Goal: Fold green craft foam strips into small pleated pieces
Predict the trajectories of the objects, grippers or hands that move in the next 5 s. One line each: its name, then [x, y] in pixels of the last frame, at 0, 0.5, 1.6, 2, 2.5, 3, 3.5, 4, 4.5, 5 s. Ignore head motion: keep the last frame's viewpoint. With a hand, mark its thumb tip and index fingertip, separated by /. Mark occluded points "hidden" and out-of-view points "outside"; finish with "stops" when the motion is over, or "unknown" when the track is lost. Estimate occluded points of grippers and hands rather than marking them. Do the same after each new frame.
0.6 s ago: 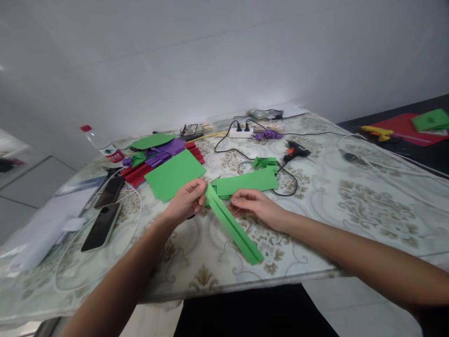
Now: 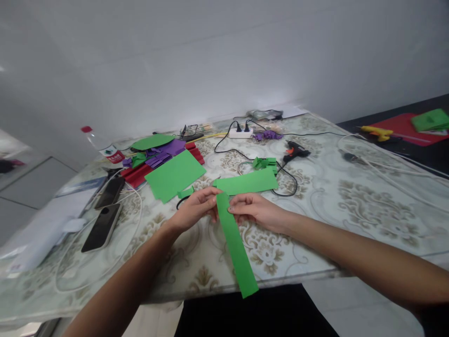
long narrow green foam strip: [235, 244] [235, 240] [207, 228] [206, 233] [207, 234] [205, 232] [210, 235] [208, 236] stops
left hand: [220, 199]/[224, 197] [224, 203]/[224, 206] [229, 204]/[227, 216] [226, 202]/[230, 219] [231, 208]/[230, 220] [226, 197]/[228, 221] [230, 204]/[230, 220] [231, 204]/[228, 218] [231, 204]/[227, 219] [229, 205]/[226, 222]
right hand: [227, 210]/[230, 211] [229, 204]/[233, 206] [231, 202]/[233, 197] [230, 201]/[235, 202] [231, 199]/[236, 206] [232, 197]/[233, 206] [230, 202]/[232, 207] [232, 203]/[231, 202] [230, 200]/[230, 203] [230, 199]/[234, 208]

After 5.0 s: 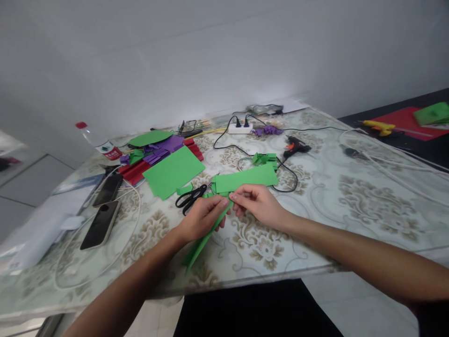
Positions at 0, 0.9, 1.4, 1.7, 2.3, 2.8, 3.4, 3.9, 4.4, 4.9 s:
left hand: [229, 201]/[225, 218] [228, 202]/[228, 216] [231, 207]/[227, 216] [230, 205]/[228, 213] [232, 209]/[228, 214] [235, 208]/[228, 217] stops
right hand: [229, 196]/[233, 204] [229, 196]/[233, 203] [229, 198]/[229, 201] [229, 198]/[229, 199] [229, 201]/[228, 200] [229, 202]/[228, 199] [228, 202]/[229, 200] [231, 194]/[230, 195] stops

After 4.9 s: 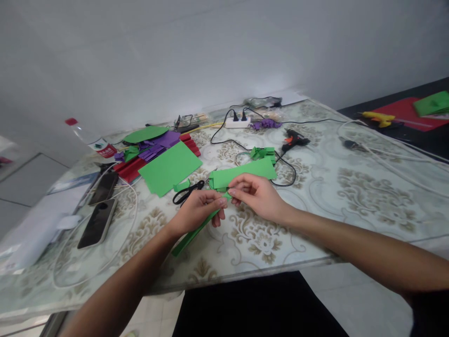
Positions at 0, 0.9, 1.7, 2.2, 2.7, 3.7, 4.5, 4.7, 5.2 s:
long narrow green foam strip: [200, 228] [196, 234] [198, 231] [199, 231] [198, 231] [199, 231] [201, 232] [204, 235] [204, 237]
left hand: [230, 201]/[223, 213] [228, 200]/[225, 206] [225, 197]/[220, 203] [224, 197]/[222, 206] [226, 198]/[224, 200] stops
right hand: [228, 192]/[229, 189] [226, 196]/[229, 194] [226, 201]/[226, 193] [228, 199]/[226, 196] [229, 200]/[226, 197] [228, 200]/[226, 199] [228, 200]/[230, 202] [228, 203]/[231, 203] [229, 199]/[231, 200]

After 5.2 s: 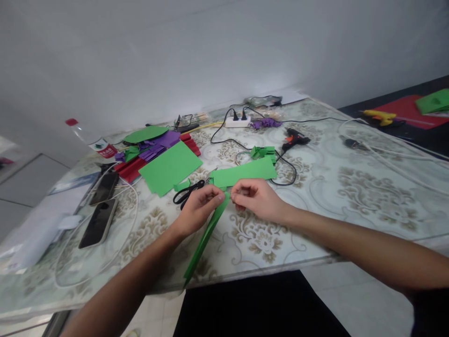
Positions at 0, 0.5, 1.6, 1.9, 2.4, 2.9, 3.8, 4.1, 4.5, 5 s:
long narrow green foam strip: [205, 237] [206, 235] [204, 232] [205, 230] [204, 230] [201, 232] [209, 220] [221, 191] [224, 200] [242, 209]
left hand: [225, 196]/[224, 202] [229, 198]/[226, 206] [228, 199]/[225, 210] [229, 200]/[226, 211] [228, 201]/[228, 206] [228, 200]/[228, 209] [229, 199]/[228, 209] [223, 195]/[217, 200] [216, 200]/[211, 198] [213, 191]/[208, 189]
right hand: [229, 198]/[232, 200] [227, 194]/[231, 202] [228, 192]/[232, 198] [226, 195]/[230, 200] [227, 192]/[230, 195] [227, 192]/[229, 197] [229, 190]/[235, 186] [236, 177]/[241, 175] [230, 207]/[231, 206] [225, 204]/[231, 217]

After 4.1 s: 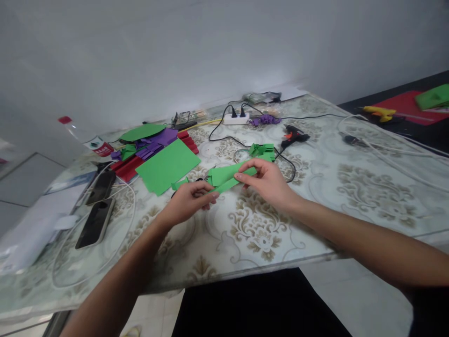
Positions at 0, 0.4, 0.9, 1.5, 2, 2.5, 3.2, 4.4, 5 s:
long narrow green foam strip: [219, 189] [222, 199] [240, 208] [249, 212] [251, 217] [251, 236] [246, 238] [254, 231] [253, 233]
left hand: [220, 194]/[214, 199] [213, 198]/[209, 197] [210, 189]/[206, 187] [219, 190]/[217, 191] [221, 191]/[219, 192] [223, 195]/[225, 193] [223, 196]/[225, 189] [224, 200]/[224, 195] [222, 200]/[224, 193]
right hand: [234, 175]/[239, 173] [228, 205]/[229, 204] [222, 202]/[229, 216] [222, 195]/[226, 210] [220, 198]/[223, 207] [221, 199]/[225, 205] [223, 195]/[226, 199] stops

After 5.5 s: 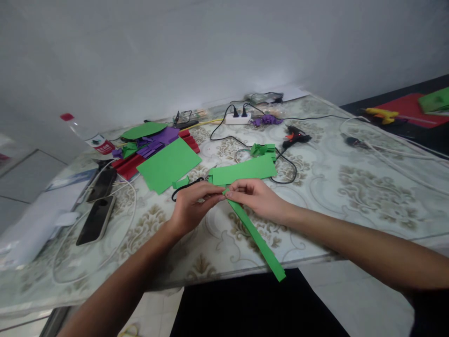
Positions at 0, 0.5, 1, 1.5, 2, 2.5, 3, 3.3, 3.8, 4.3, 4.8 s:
long narrow green foam strip: [253, 232] [254, 233] [253, 235] [254, 236] [256, 237] [255, 237] [256, 226] [257, 222] [257, 230] stops
left hand: [225, 197]/[227, 191] [225, 198]/[228, 192] [223, 196]/[226, 193] [223, 196]/[224, 193] [220, 194]/[223, 193] [222, 196]/[221, 202] [219, 191]/[219, 198] stops
right hand: [223, 193]/[229, 200] [223, 194]/[228, 201] [223, 194]/[227, 201] [223, 194]/[228, 201] [223, 194]/[228, 201] [222, 198]/[228, 203] [224, 191]/[221, 205] [223, 191]/[227, 210] [223, 192]/[227, 205] [223, 197]/[225, 201] [223, 196]/[225, 210]

